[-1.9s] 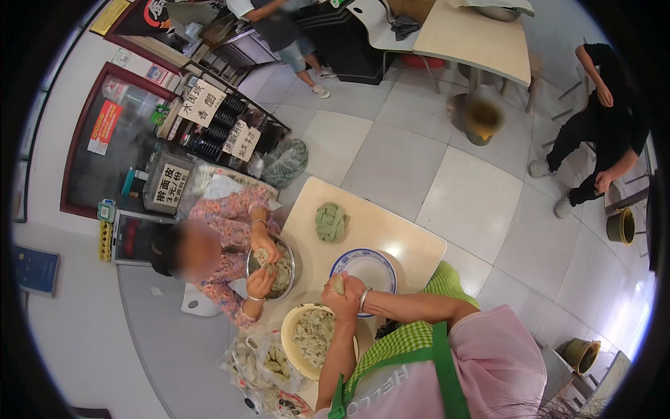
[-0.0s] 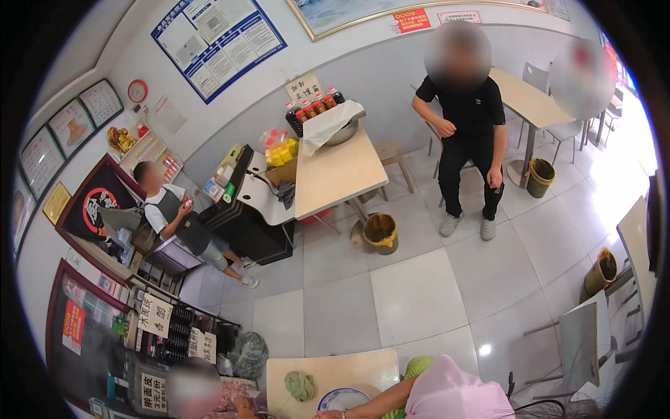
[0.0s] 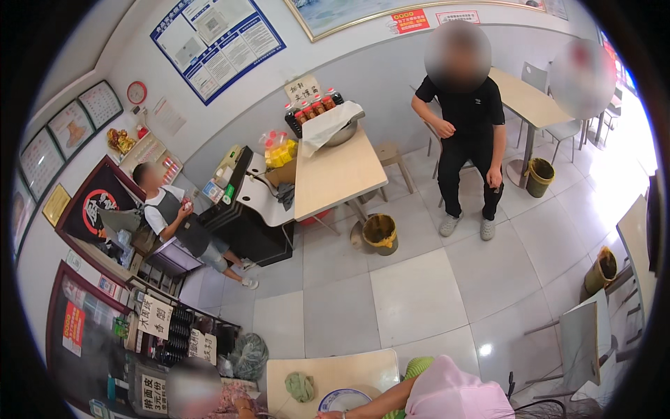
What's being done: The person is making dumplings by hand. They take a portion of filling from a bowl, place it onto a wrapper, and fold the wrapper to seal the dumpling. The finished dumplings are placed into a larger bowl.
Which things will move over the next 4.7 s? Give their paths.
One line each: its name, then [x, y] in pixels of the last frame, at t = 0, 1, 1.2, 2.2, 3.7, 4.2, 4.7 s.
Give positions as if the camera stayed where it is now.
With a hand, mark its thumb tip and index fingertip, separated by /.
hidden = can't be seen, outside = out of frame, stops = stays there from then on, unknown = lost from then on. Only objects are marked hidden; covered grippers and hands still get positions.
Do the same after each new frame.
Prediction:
left hand: [324, 397]/[324, 401] [335, 409]/[339, 414] [335, 407]/[340, 412] outside outside outside outside

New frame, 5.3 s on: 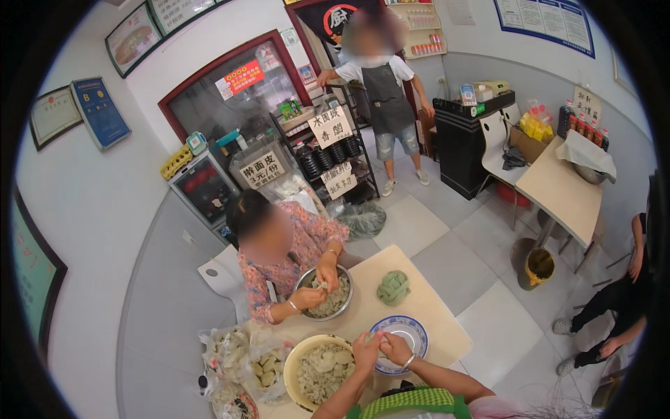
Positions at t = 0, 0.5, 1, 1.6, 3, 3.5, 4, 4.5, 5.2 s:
stack of pale dough slices: [378, 340] [373, 338] [376, 340] [382, 335] [378, 335] [384, 330] [386, 336] [390, 337] [394, 336]
left hand: [379, 332]/[372, 334] [373, 331]/[370, 330] [377, 332]/[381, 336] [385, 324]/[387, 340] [384, 327]/[387, 329] [392, 322]/[394, 318] [396, 330]/[401, 330] [400, 331]/[403, 331] [403, 326]/[402, 321]
right hand: [380, 344]/[382, 341] [378, 334]/[371, 334] [376, 326]/[373, 331] [371, 331]/[366, 337] [375, 326]/[367, 328] [366, 337]/[361, 338] [368, 343]/[367, 342] [373, 341]/[371, 341] [392, 339]/[389, 337]

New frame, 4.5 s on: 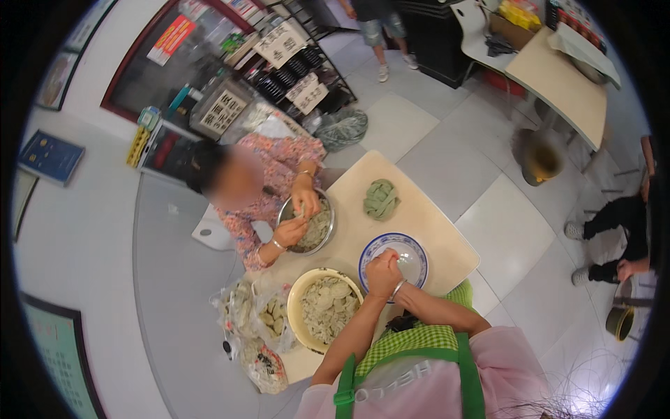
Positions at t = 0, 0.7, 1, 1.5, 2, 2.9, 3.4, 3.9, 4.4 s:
stack of pale dough slices: [385, 260] [390, 258] [364, 269] [322, 321] hidden hidden hidden hidden hidden
torn pale dough piece: hidden hidden hidden hidden [324, 304] [331, 317] [322, 321] [319, 322] hidden
left hand: [392, 256]/[396, 255] [395, 250]/[393, 244] [359, 268]/[352, 260] [316, 319]/[318, 318] [322, 311]/[318, 302] [325, 315]/[333, 329] [324, 322]/[325, 324] [316, 318]/[318, 320] [323, 301]/[322, 302]
right hand: [371, 265]/[369, 265] [392, 258]/[388, 257] [371, 256]/[364, 260] [335, 297]/[332, 284] [331, 305]/[329, 296] [331, 312]/[335, 307] [324, 312]/[326, 299] [321, 322]/[329, 306] [322, 303]/[330, 307]

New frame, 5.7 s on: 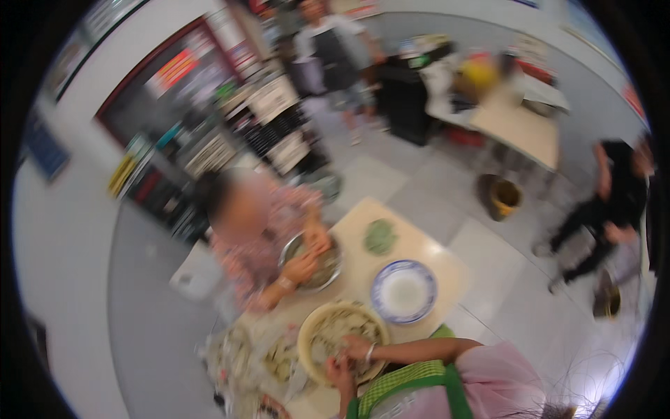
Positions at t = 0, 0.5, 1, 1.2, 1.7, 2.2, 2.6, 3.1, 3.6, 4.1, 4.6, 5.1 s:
left hand: [341, 357]/[340, 360] [336, 361]/[340, 359] [343, 352]/[341, 353] [340, 355]/[346, 357] [341, 352]/[342, 354] [337, 357]/[345, 361] [325, 364]/[336, 359] [341, 356]/[347, 362] [345, 358]/[348, 366] [339, 356]/[339, 355] [341, 353]/[346, 360] [334, 355]/[341, 361]
right hand: [339, 354]/[341, 340] [344, 333]/[349, 331] [344, 351]/[341, 343] [345, 340]/[346, 336] [348, 357]/[334, 345] [349, 361]/[345, 349] [347, 351]/[344, 347] [350, 358]/[347, 353] [343, 337]/[346, 340] [344, 353]/[344, 349] [343, 344]/[351, 344] [340, 361]/[347, 361]

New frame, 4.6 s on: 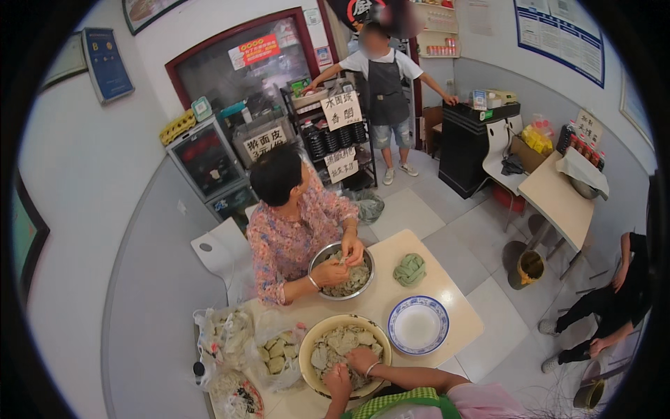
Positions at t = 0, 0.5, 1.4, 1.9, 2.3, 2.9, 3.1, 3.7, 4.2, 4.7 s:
torn pale dough piece: [343, 366] hidden hidden hidden [329, 366] [331, 365] hidden hidden hidden [336, 367]
left hand: [341, 363]/[342, 371] [334, 363]/[337, 372] [341, 367]/[333, 359] [341, 365]/[336, 362] [338, 364]/[338, 366] [332, 360]/[338, 369] [337, 354]/[342, 362] [353, 336]/[355, 341] [328, 363]/[332, 366] [336, 372]/[339, 379]
right hand: [345, 356]/[351, 359] [335, 371]/[341, 374] [338, 365]/[335, 360] [341, 362]/[340, 361] [335, 377]/[325, 366] [340, 363]/[345, 362] [331, 365]/[334, 365] [330, 361]/[334, 363] [337, 373]/[341, 373] [348, 363]/[347, 361]

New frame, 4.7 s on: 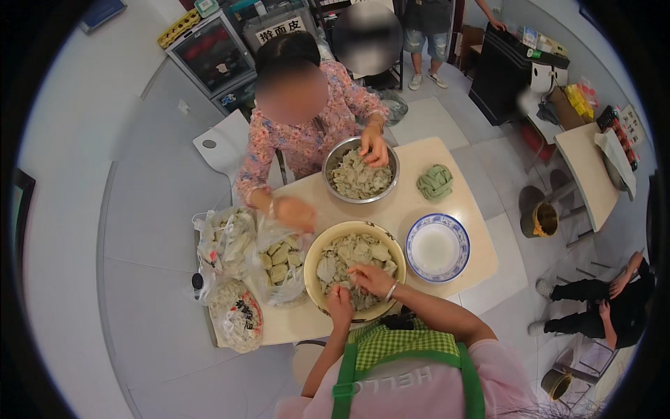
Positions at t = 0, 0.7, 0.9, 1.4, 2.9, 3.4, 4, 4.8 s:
torn pale dough piece: [343, 282] [340, 282] [338, 275] [337, 281] [348, 266] [343, 274] [340, 276] [344, 273]
left hand: [343, 288]/[344, 296] [341, 280]/[332, 275] [331, 274]/[323, 271] [346, 284]/[334, 274] [339, 277]/[341, 285] [344, 277]/[341, 273] [332, 278]/[337, 289] [343, 279]/[341, 279]
right hand: [356, 278]/[355, 276] [364, 284]/[355, 281] [360, 282]/[349, 275] [343, 282]/[341, 272] [352, 262]/[352, 256] [349, 276]/[348, 268] [351, 268]/[359, 273] [354, 275]/[355, 269]

